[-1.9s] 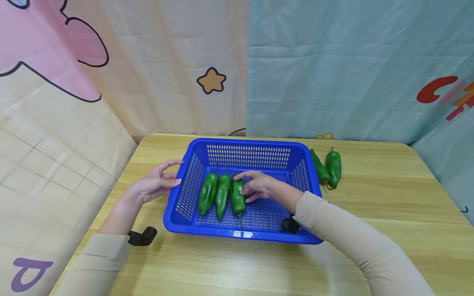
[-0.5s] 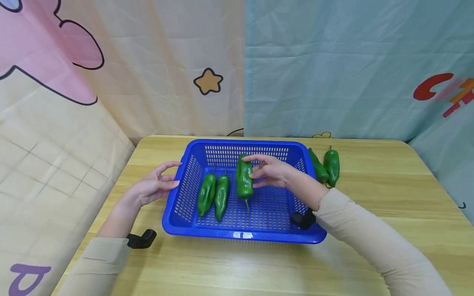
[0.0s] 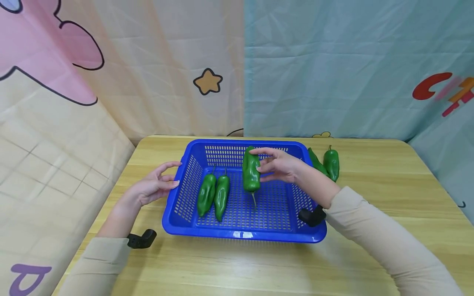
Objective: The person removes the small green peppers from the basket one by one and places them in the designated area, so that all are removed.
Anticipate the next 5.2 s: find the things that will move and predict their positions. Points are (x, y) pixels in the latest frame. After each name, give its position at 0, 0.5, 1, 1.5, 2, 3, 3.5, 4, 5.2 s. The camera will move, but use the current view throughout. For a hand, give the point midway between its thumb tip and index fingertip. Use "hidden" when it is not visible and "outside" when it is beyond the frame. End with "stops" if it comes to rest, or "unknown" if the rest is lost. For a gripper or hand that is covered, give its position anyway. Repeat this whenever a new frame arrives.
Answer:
stout green pepper: (251, 170) (258, 165) (268, 159) (285, 153) (305, 150) (337, 150) (349, 156) (357, 160) (353, 173)
right hand: (252, 162) (261, 156) (272, 150) (289, 144) (310, 141) (347, 141) (359, 148) (369, 153) (360, 167)

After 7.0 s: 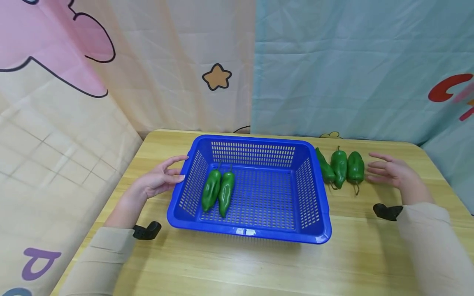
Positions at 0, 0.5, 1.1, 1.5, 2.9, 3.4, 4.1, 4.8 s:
right hand: (370, 160) (376, 156) (367, 156) (351, 155) (292, 148) (271, 146) (245, 163) (230, 180)

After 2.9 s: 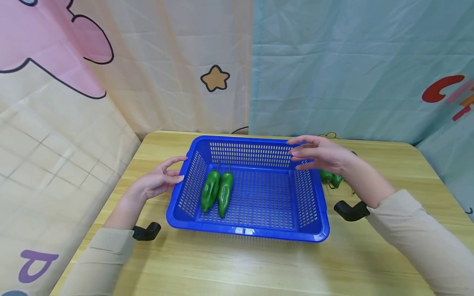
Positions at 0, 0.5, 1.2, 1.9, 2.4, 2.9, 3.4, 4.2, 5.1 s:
right hand: (290, 148) (270, 147) (243, 163) (229, 181) (224, 184) (221, 186) (222, 186) (225, 186) (229, 177)

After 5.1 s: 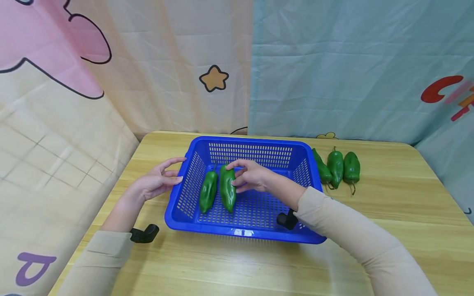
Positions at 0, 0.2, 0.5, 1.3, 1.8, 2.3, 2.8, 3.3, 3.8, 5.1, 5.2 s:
long tapered green pepper: (227, 188) (228, 186) (230, 183) (235, 176) (242, 171) (252, 168) (270, 164) (283, 161) (296, 161) (340, 162) (343, 164)
right hand: (228, 178) (229, 176) (231, 173) (237, 166) (244, 160) (255, 157) (274, 152) (287, 149) (301, 148) (350, 151) (352, 152)

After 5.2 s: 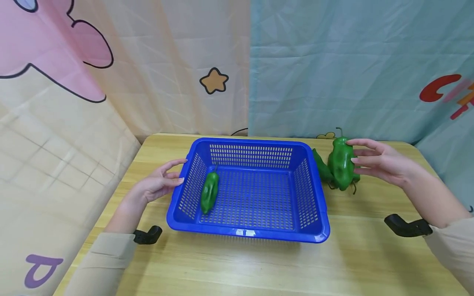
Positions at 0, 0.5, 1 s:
long tapered green pepper: (342, 164) (354, 167) (367, 171)
right hand: (351, 152) (364, 156) (378, 161)

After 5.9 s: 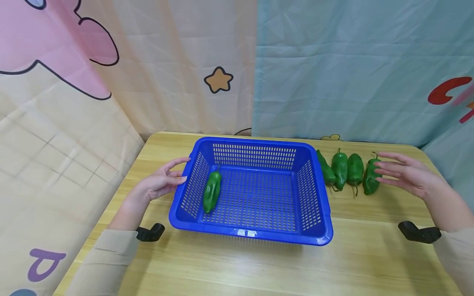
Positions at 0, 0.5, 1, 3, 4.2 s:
right hand: (382, 160) (363, 158) (333, 163) (251, 168) (223, 182)

